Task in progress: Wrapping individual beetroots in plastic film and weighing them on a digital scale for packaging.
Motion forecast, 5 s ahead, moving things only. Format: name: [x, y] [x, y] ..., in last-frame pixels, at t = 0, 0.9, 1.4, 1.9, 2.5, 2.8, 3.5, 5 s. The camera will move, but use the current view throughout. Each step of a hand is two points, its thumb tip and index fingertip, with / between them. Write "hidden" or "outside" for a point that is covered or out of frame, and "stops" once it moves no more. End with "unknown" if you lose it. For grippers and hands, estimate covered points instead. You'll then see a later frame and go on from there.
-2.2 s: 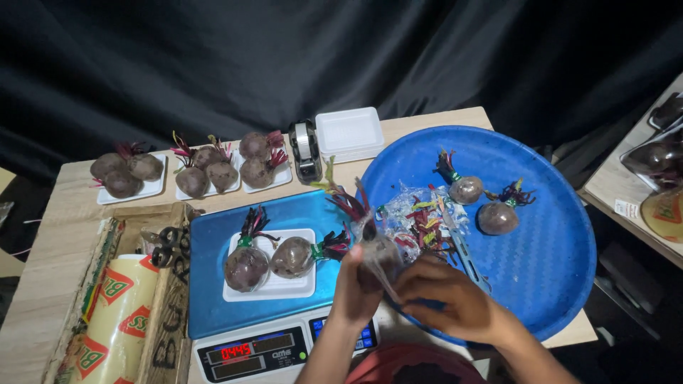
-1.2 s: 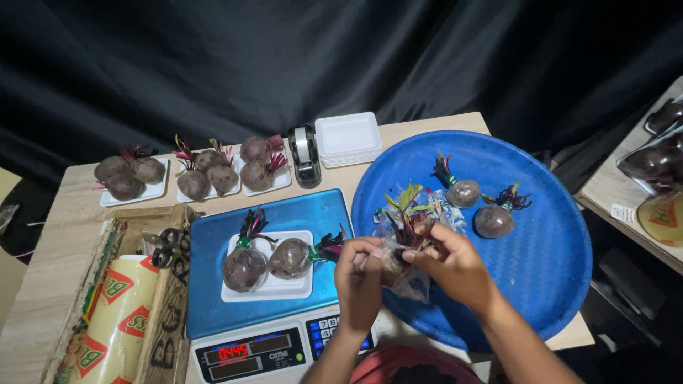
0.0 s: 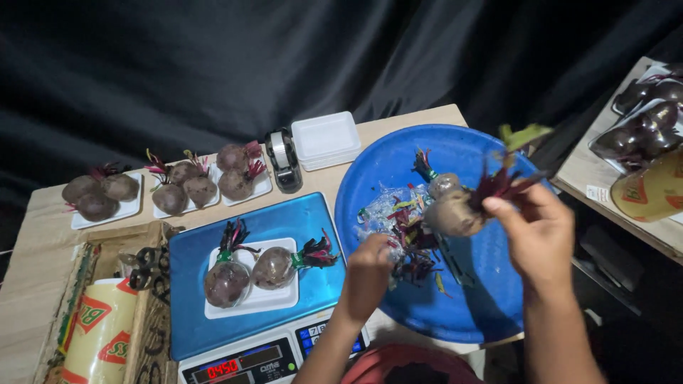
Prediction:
tapered beetroot with red stems: [455, 213] [390, 262] [378, 269] [379, 271] [371, 272] [371, 270] [358, 270] [360, 277]
blue utility knife: [452, 261] [448, 241] [461, 248] [417, 262] [400, 261] [395, 258] [406, 270] [401, 265]
left hand: [381, 261]/[385, 251] [370, 256]/[381, 234] [353, 250]/[390, 248] [366, 256]/[376, 239] [362, 259]/[373, 239] [364, 261]/[371, 238] [340, 250]/[357, 243] [339, 245]/[381, 258]
right hand: [487, 201]/[497, 193] [435, 241]/[446, 225] [451, 237]/[442, 228] [425, 270]/[405, 231] [407, 268]/[390, 219] [399, 264]/[385, 218] [411, 279]/[389, 231] [405, 276]/[389, 229]

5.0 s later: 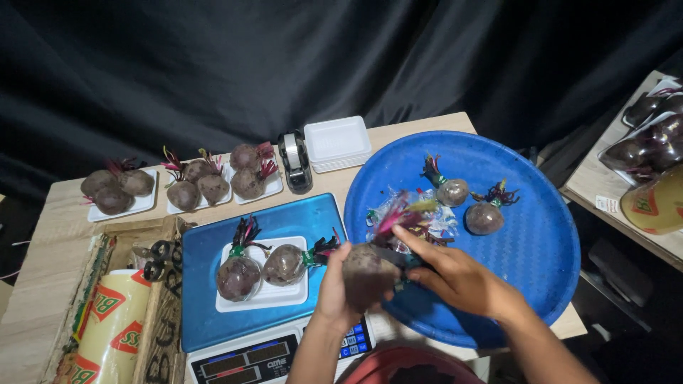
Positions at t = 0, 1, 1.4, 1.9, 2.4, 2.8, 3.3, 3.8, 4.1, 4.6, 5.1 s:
tapered beetroot with red stems: [367, 275] [363, 269] [368, 272] [371, 281] [372, 284] [361, 279] [371, 274] [371, 268] [372, 266] [377, 261] [386, 261]
blue utility knife: [409, 263] [403, 260] [421, 257] [411, 270] [407, 269] [414, 264] [464, 298] [458, 308] [453, 310] [456, 316] [455, 315]
left hand: [347, 243]/[388, 258] [343, 245]/[363, 240] [347, 240]/[387, 248] [356, 244]/[395, 264] [364, 247]/[395, 267] [352, 243]/[391, 262] [361, 249]/[365, 240] [384, 255]/[380, 247] [391, 258]/[392, 231] [391, 256]/[395, 234] [406, 263]/[411, 248]
right hand: [412, 275]/[397, 229] [410, 273]/[393, 245] [426, 266]/[410, 241] [415, 282]/[398, 239] [406, 279]/[399, 260] [421, 274]/[397, 240] [432, 272]/[428, 263] [421, 282]/[406, 237] [416, 276]/[401, 254] [417, 274]/[409, 261] [417, 255]/[427, 269]

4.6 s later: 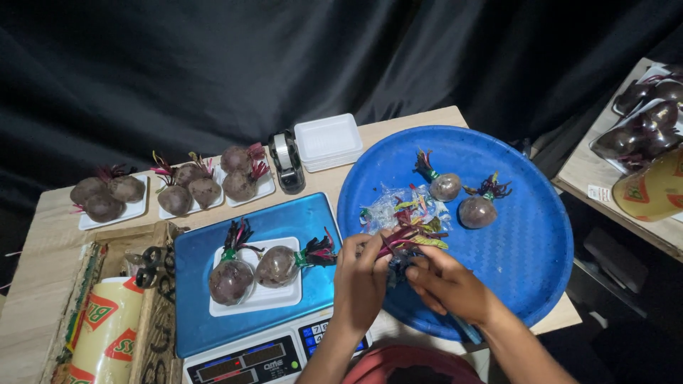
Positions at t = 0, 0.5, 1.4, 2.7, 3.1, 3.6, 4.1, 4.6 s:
tapered beetroot with red stems: [368, 259] [377, 259] [377, 291] [238, 285] [280, 258] [279, 265] stops
round beetroot with dark stems: [276, 267] [276, 267] [276, 267] [283, 235] [349, 212] [364, 222] [379, 223] [394, 218]
blue utility knife: [450, 311] [449, 310] [434, 285] hidden hidden hidden hidden hidden
green tape tie: [300, 259] [300, 259] [300, 259] hidden [362, 239] [375, 248] [378, 256] [390, 252]
left hand: [383, 254]/[387, 231] [399, 260]/[403, 245] [366, 262]/[375, 252] [262, 280]/[224, 265] [299, 256]/[271, 242] [327, 248]/[316, 235] [380, 267]/[375, 265] [372, 250]/[373, 258]
right hand: [410, 270]/[402, 257] [410, 251]/[420, 265] [414, 268]/[424, 257] [298, 253]/[278, 228] [350, 202]/[346, 194] [382, 206]/[352, 217] [394, 234]/[391, 210] [411, 221]/[400, 199]

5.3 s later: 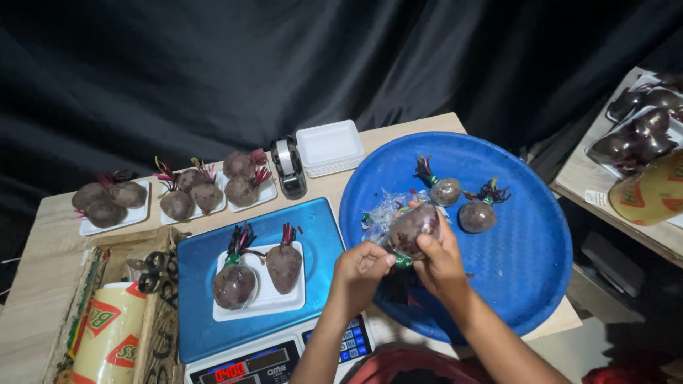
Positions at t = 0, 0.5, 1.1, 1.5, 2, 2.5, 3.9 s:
round beetroot with dark stems: [413, 229] [443, 214] [438, 213] [428, 226] [446, 225] [439, 228] [412, 246]
clear plastic film piece: [409, 235] [435, 220] [433, 219] [424, 229] [434, 236] [417, 239] [415, 254]
green tape tie: [402, 260] [415, 246] [422, 248] [411, 258] [344, 202] hidden hidden
left hand: [392, 257]/[389, 263] [414, 280]/[412, 276] [441, 281]/[416, 251] [429, 264]/[427, 264] [353, 215]/[347, 204] [378, 233]/[392, 219] [412, 268]/[396, 246]
right hand: [423, 236]/[414, 202] [465, 218]/[439, 191] [446, 208]/[447, 203] [438, 215]/[440, 215] [468, 217]/[444, 201] [453, 226]/[448, 210] [431, 232]/[397, 231]

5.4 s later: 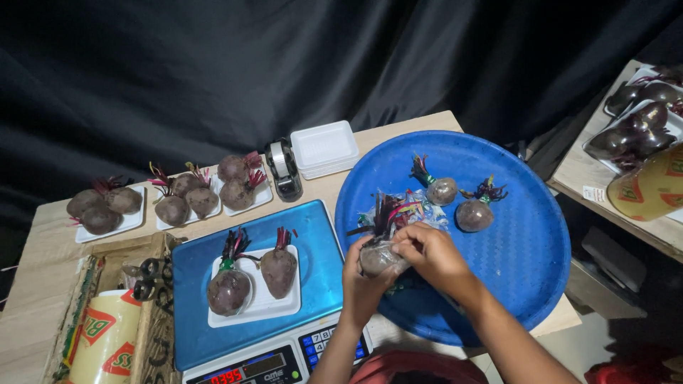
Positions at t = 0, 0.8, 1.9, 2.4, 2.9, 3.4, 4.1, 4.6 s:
round beetroot with dark stems: [380, 259] [378, 251] [374, 252] [378, 258] [383, 258] [365, 250] [373, 249] [396, 236]
clear plastic film piece: [388, 257] [391, 240] [391, 258] [384, 259] [394, 263] [381, 256] [380, 259] [387, 256]
left hand: [399, 267]/[375, 238] [382, 257]/[371, 234] [392, 266]/[367, 232] [400, 273]/[373, 239] [395, 267]/[377, 236] [369, 254]/[354, 233] [359, 257]/[360, 230] [391, 258]/[372, 262]
right hand: [393, 247]/[393, 249] [412, 232]/[415, 211] [406, 261]/[404, 256] [403, 245]/[404, 252] [403, 231]/[408, 233] [397, 244]/[398, 242] [394, 248]/[380, 227] [392, 244]/[391, 234]

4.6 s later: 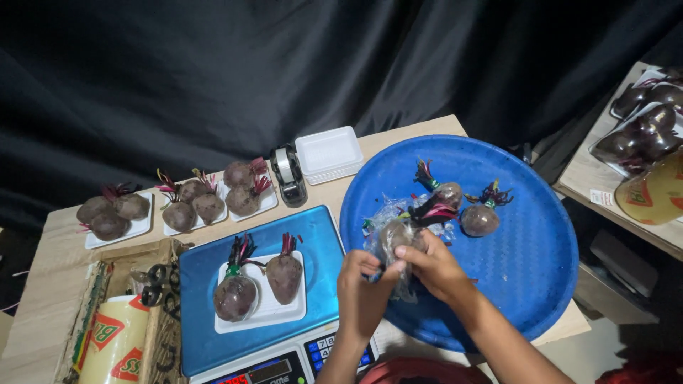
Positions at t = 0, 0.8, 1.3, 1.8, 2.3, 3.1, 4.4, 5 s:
round beetroot with dark stems: [401, 241] [407, 244] [413, 245] [392, 255] [380, 263] [375, 258] [385, 266] [385, 267]
clear plastic film piece: [393, 261] [382, 265] [388, 262] [402, 242] [418, 234] [427, 225] hidden hidden
left hand: [397, 263]/[377, 267] [377, 252]/[371, 257] [381, 259]/[372, 264] [396, 256]/[383, 236] [382, 261]/[381, 246] [394, 270]/[369, 238] [401, 282]/[384, 244] [396, 283]/[386, 248]
right hand: [398, 249]/[397, 239] [422, 239]/[402, 225] [434, 231]/[402, 229] [407, 262]/[398, 233] [440, 228]/[433, 224] [472, 213]/[461, 202] [404, 235]/[406, 237] [406, 229]/[409, 233]

